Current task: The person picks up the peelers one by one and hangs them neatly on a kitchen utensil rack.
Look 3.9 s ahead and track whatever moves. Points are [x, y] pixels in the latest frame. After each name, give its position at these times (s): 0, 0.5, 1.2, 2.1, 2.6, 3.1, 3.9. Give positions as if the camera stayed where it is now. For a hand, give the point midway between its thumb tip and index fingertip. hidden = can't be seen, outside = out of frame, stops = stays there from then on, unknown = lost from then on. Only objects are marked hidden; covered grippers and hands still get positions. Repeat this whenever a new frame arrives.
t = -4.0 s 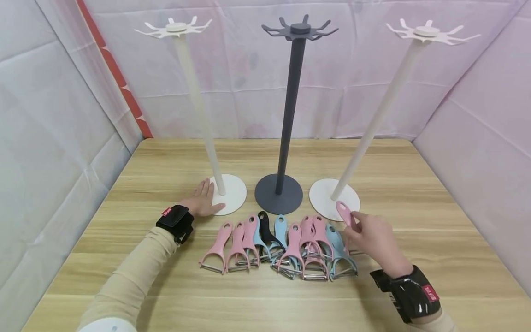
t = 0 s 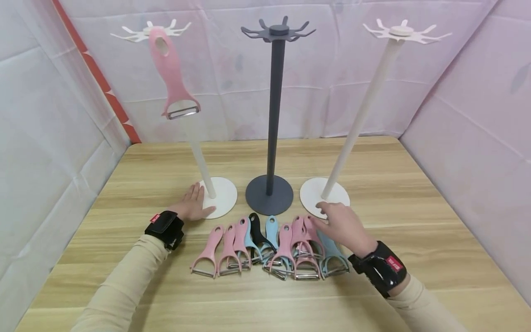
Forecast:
light blue peeler: [329, 248] [329, 247] [329, 246] [331, 242] [330, 235] [310, 207] [245, 131]
right hand: [324, 216] [339, 245] [337, 246] [342, 247] [344, 239] [319, 203] [254, 127]

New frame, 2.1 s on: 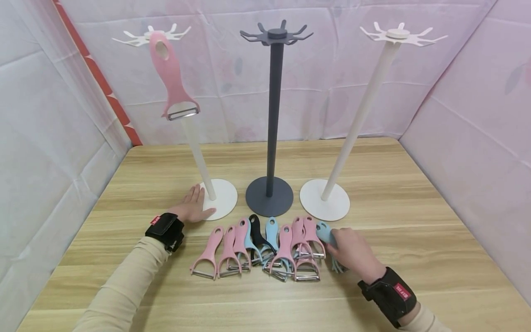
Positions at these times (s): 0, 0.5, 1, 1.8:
light blue peeler: [330, 243] [330, 236] [309, 208] [244, 133]
right hand: [341, 248] [343, 240] [318, 204] [253, 129]

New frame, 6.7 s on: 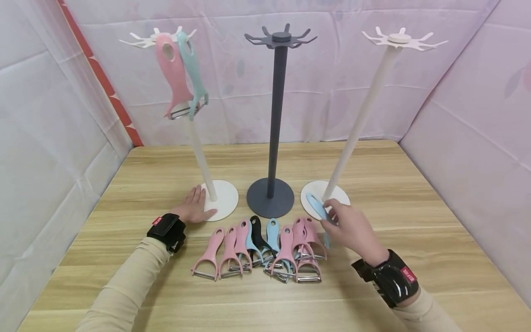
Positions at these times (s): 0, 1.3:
light blue peeler: [322, 215] [225, 96]
right hand: [333, 216] [233, 99]

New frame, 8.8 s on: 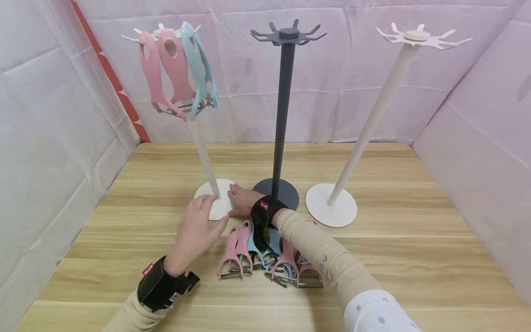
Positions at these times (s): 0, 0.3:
left hand: [228, 209] [238, 242]

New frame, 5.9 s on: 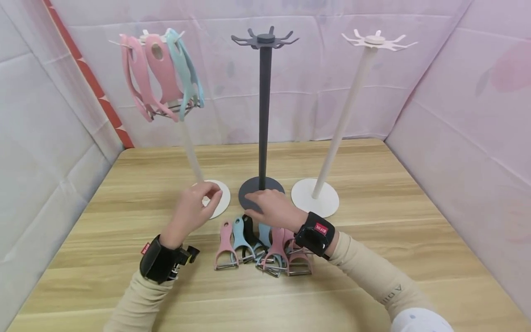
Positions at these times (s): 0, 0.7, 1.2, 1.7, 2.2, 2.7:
pink peeler: [226, 244] [226, 244] [227, 248] [223, 244] [230, 195] [238, 118]
left hand: [226, 194] [240, 216] [239, 235] [233, 240] [238, 188] [244, 111]
right hand: [251, 206] [274, 196] stops

